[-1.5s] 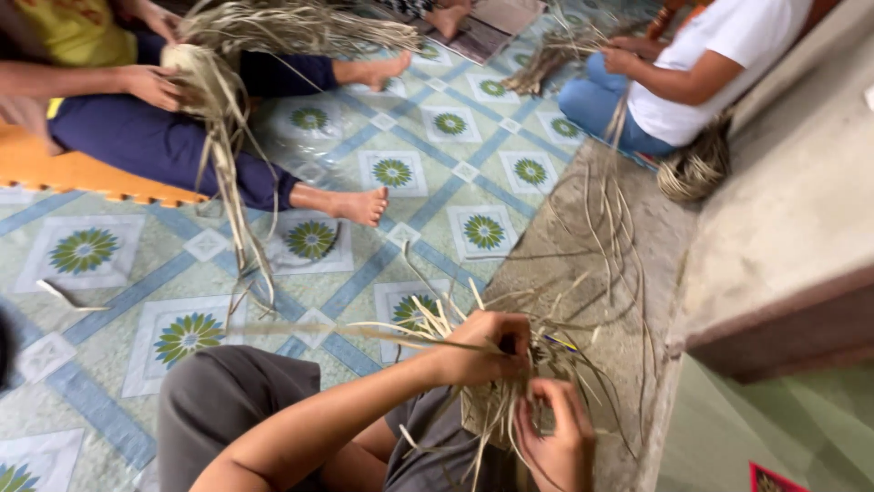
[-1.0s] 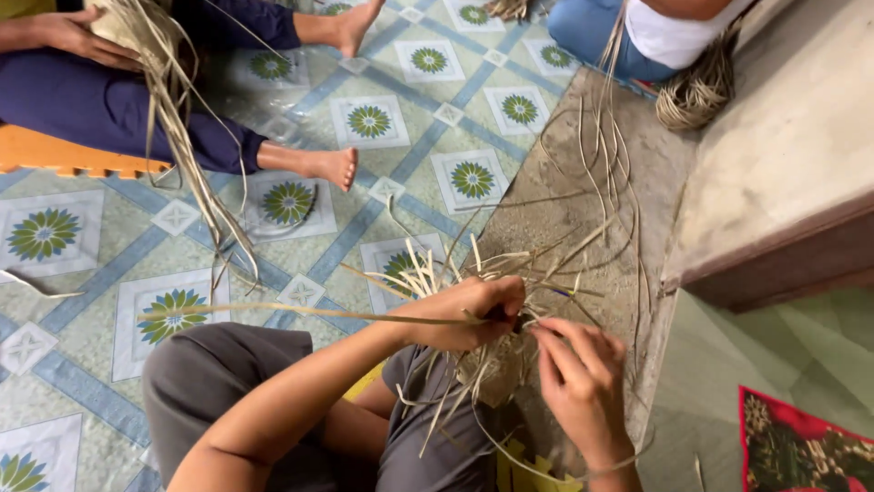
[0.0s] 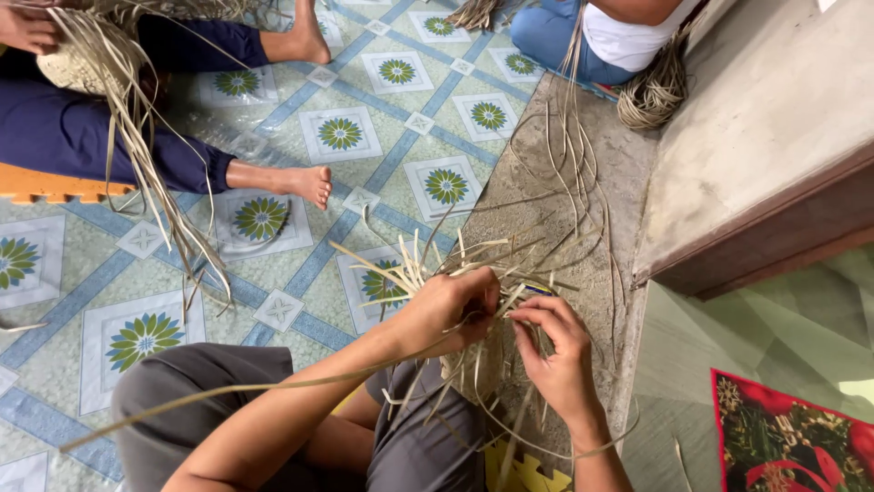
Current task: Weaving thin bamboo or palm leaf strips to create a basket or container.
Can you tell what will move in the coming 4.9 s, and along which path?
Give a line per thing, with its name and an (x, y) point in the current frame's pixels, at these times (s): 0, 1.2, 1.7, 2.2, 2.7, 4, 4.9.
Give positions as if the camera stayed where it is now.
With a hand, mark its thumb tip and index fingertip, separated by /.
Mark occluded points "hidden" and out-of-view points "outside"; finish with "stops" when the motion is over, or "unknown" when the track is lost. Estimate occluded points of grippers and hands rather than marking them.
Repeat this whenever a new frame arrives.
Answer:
right hand: (511, 329)/(511, 317) (505, 329)/(507, 311) (495, 329)/(495, 316) (504, 325)/(501, 312) (496, 329)/(499, 325) (482, 337)/(488, 332) (488, 315)/(488, 313)

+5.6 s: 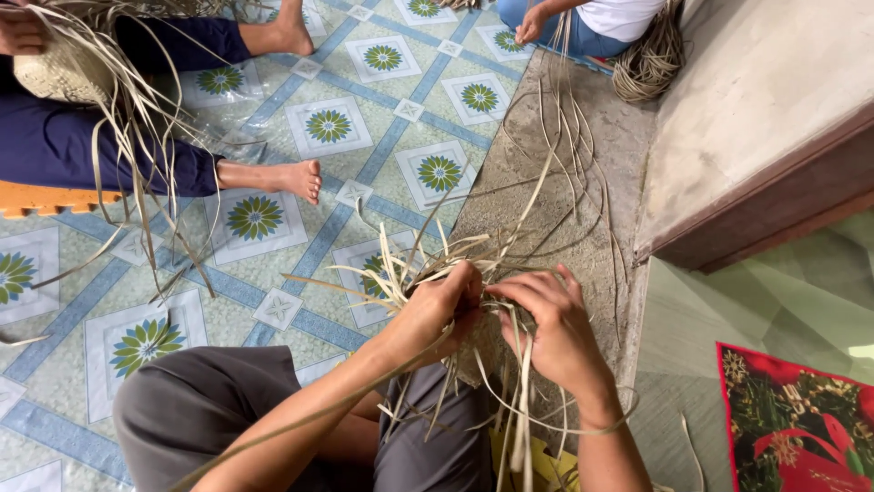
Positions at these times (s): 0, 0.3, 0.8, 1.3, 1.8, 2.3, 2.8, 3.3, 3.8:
small partly woven palm-strip basket: (474, 336) (475, 334) (468, 334) (467, 331) (461, 315) (471, 332) (476, 337) stops
left hand: (475, 314)/(474, 294) (478, 321)/(477, 296) (465, 310)/(473, 286) (469, 306)/(466, 275) (459, 288)/(466, 265) (464, 301)/(472, 274) (463, 305)/(483, 276) (473, 314)/(492, 282) (473, 313)/(493, 281)
right hand: (500, 312)/(491, 292) (494, 313)/(489, 305) (485, 319)/(495, 321) (466, 360)/(483, 358) (493, 349)/(492, 325) (475, 313)/(479, 309) (476, 308)/(491, 308) (498, 325)/(503, 322) (497, 314)/(500, 304)

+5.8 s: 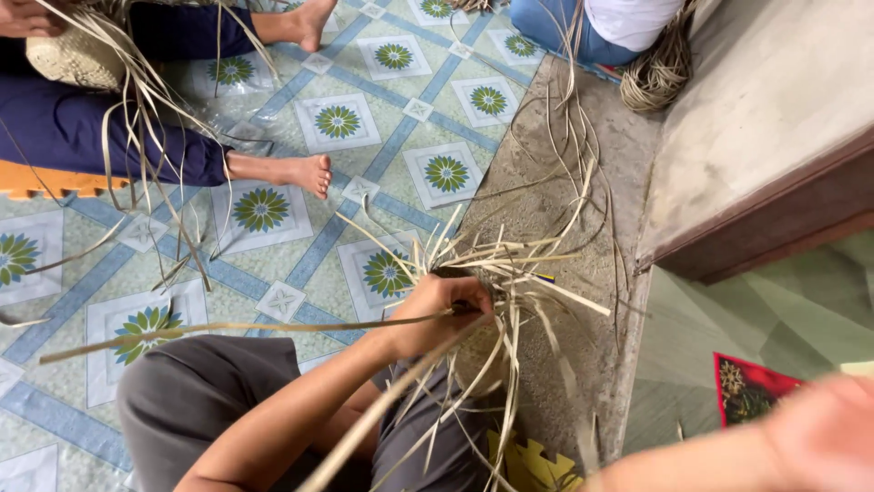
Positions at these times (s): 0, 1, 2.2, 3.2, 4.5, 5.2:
right hand: outside (495, 335)/(483, 320) (506, 314)/(504, 314) (470, 378)/(471, 368) (495, 346)/(490, 334) (499, 333)/(506, 332)

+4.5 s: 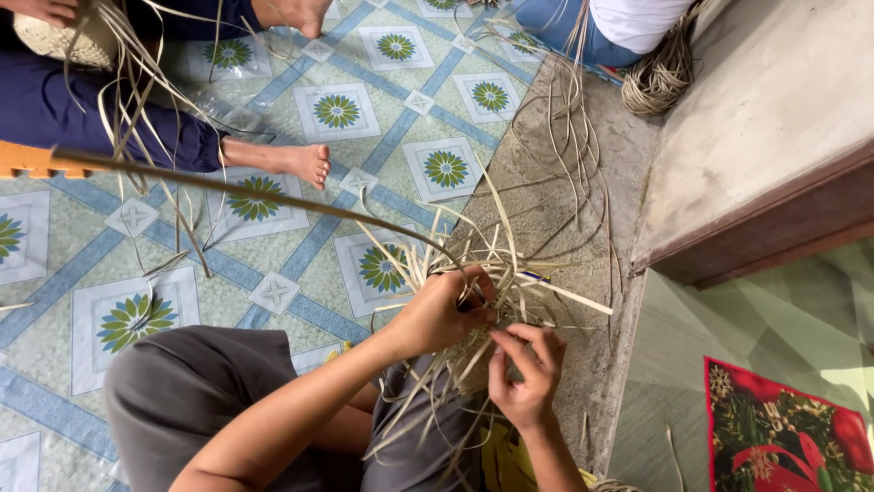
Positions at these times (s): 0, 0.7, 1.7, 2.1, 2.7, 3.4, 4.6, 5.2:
small partly woven palm-strip basket: (470, 339) (476, 336) (471, 331) (477, 327) (477, 330) (472, 343) (490, 329) (487, 329)
left hand: (487, 321)/(486, 303) (485, 325)/(488, 309) (483, 316)/(483, 309) (483, 315)/(484, 301) (484, 312)/(473, 275) (475, 322)/(468, 302) (486, 325)/(484, 330) (489, 319)/(483, 329)
right hand: (498, 344)/(493, 332) (503, 331)/(510, 330) (487, 328)/(493, 309) (492, 294)/(489, 296) (485, 313)/(488, 308) (483, 325)/(484, 317) (501, 304)/(505, 299) (488, 333)/(489, 325)

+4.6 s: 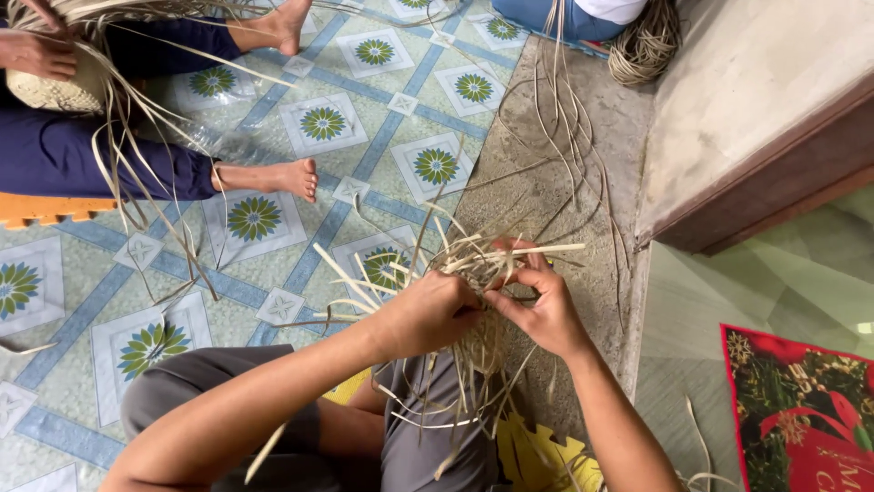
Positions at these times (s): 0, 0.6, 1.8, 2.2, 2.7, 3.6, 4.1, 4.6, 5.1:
small partly woven palm-strip basket: (475, 324) (471, 324) (470, 328) (465, 316) (473, 313) (449, 330) stops
left hand: (470, 321)/(469, 325) (471, 314)/(466, 325) (468, 307)/(469, 307) (458, 297)/(462, 306) (462, 291)/(461, 296) (450, 297)/(456, 301) (451, 304)/(453, 301) (455, 303)/(451, 301) (461, 305)/(447, 308)
right hand: (483, 298)/(487, 293) (474, 329)/(473, 320) (479, 307)/(488, 299) (447, 337)/(450, 335) (459, 351)/(501, 314) (465, 308)/(469, 297) (465, 293)/(466, 295) (450, 309)/(448, 298) (566, 192)/(600, 173)

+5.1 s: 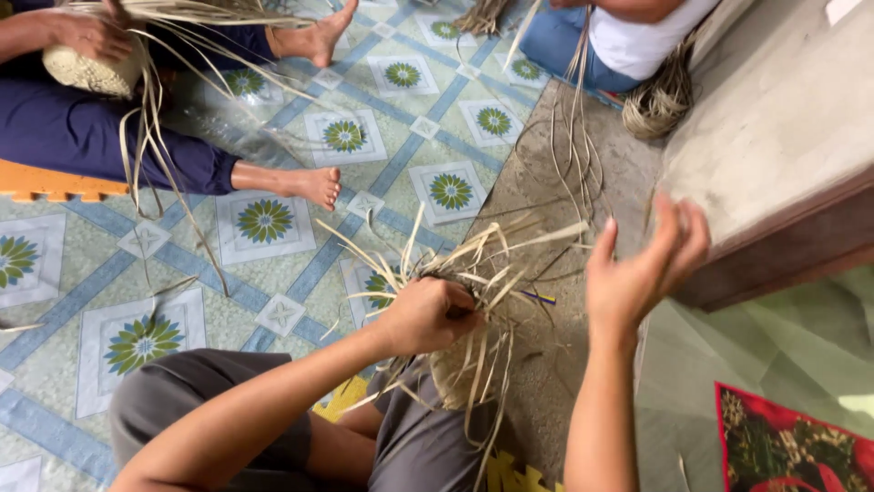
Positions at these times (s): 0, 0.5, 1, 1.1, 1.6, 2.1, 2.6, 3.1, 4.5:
left hand: (478, 322)/(463, 324) (478, 319)/(473, 317) (486, 318)/(478, 306) (488, 318)/(479, 307) (491, 319)/(496, 301) (488, 308)/(492, 304) (489, 316)/(496, 304) (482, 307)/(480, 304) (486, 307)/(485, 290)
right hand: (597, 222)/(634, 208) (522, 316)/(506, 307) (499, 327)/(506, 320) (499, 334)/(506, 333) (480, 341)/(490, 333) (515, 316)/(506, 309) (497, 306)/(500, 305) (484, 306)/(481, 291) (486, 319)/(483, 317)

